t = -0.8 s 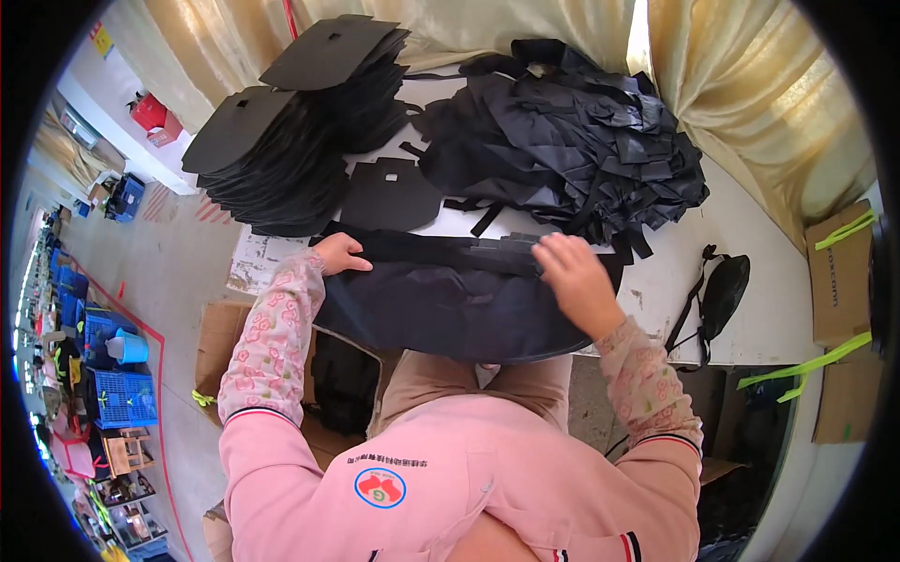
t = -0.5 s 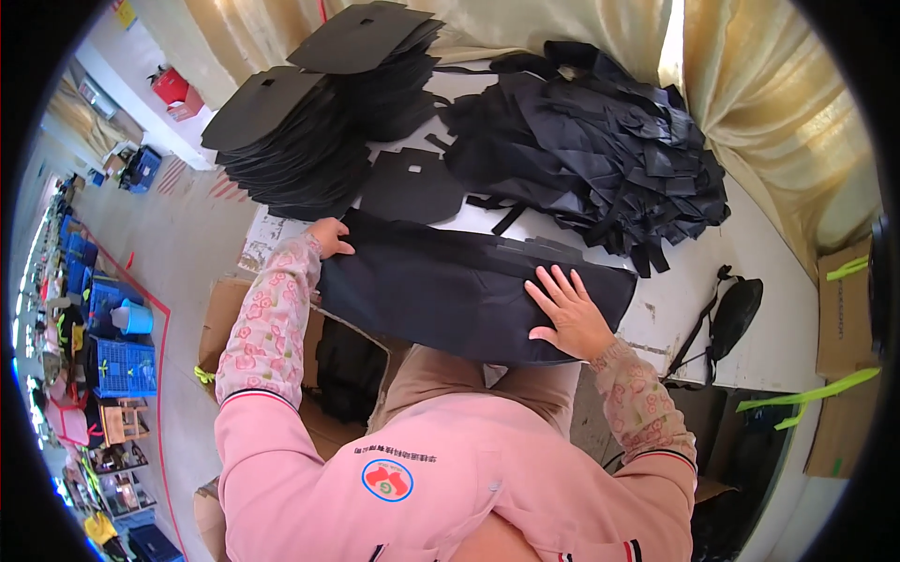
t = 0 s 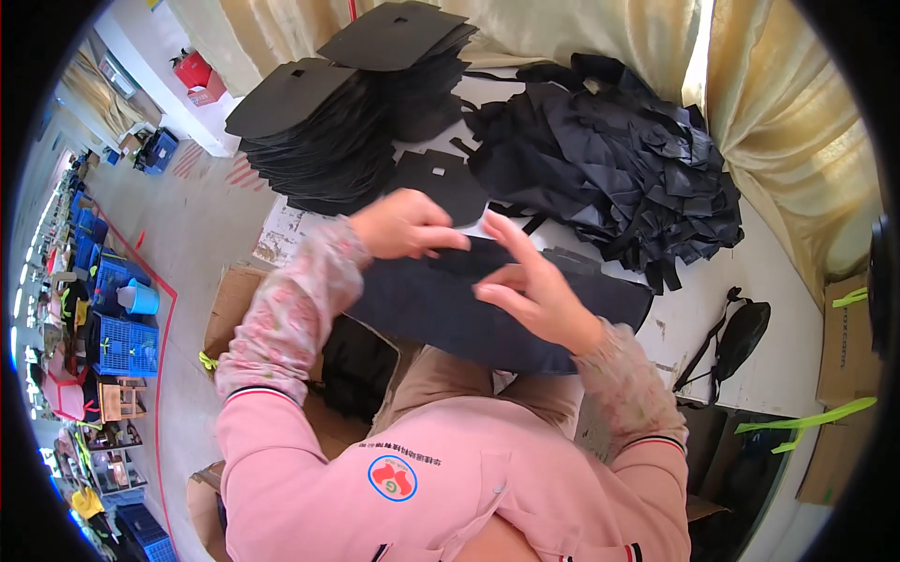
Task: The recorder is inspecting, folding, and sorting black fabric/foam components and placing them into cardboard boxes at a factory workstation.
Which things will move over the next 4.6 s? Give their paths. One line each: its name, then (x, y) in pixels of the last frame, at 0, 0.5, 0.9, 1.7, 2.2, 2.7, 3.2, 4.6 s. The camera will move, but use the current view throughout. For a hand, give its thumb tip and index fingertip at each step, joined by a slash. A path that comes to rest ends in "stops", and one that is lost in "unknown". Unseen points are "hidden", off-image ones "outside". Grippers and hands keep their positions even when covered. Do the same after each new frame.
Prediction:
black foam panel with slot: (439, 185) (436, 188) (471, 147) (507, 291) (513, 298) (553, 313) (568, 322) (569, 316)
black webbing strap: (475, 244) (516, 249) (525, 239) (503, 241) (484, 243) (430, 240) (493, 279) (493, 279)
left hand: (465, 244)/(442, 255) (471, 235)/(456, 201) (432, 181)/(444, 159) (501, 260)/(500, 233) (432, 220)/(429, 213) (273, 201)/(271, 208) (550, 278)/(559, 260) (517, 393)/(567, 354)
right hand: (488, 290)/(491, 226) (520, 255)/(506, 260) (528, 245)/(526, 246) (520, 262)/(511, 236) (563, 268)/(555, 243) (608, 282)/(607, 272) (624, 303)/(622, 291) (635, 289)/(654, 275)

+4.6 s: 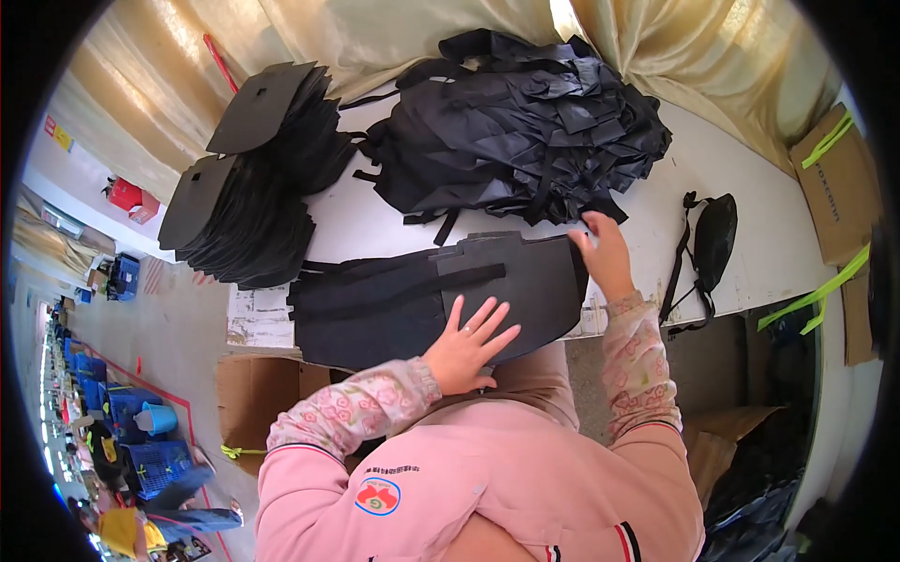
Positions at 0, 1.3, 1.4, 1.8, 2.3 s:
long black fabric piece: (401, 312) (401, 313) (410, 313) (452, 312) (419, 311)
left hand: (491, 384)/(521, 330) (491, 367)/(519, 330) (488, 367)/(518, 330) (482, 365)/(513, 328) (363, 318)/(357, 253)
right hand: (570, 239)/(585, 217) (580, 278)/(575, 275) (581, 272)/(570, 274) (575, 270)/(557, 264) (561, 290)/(561, 273)

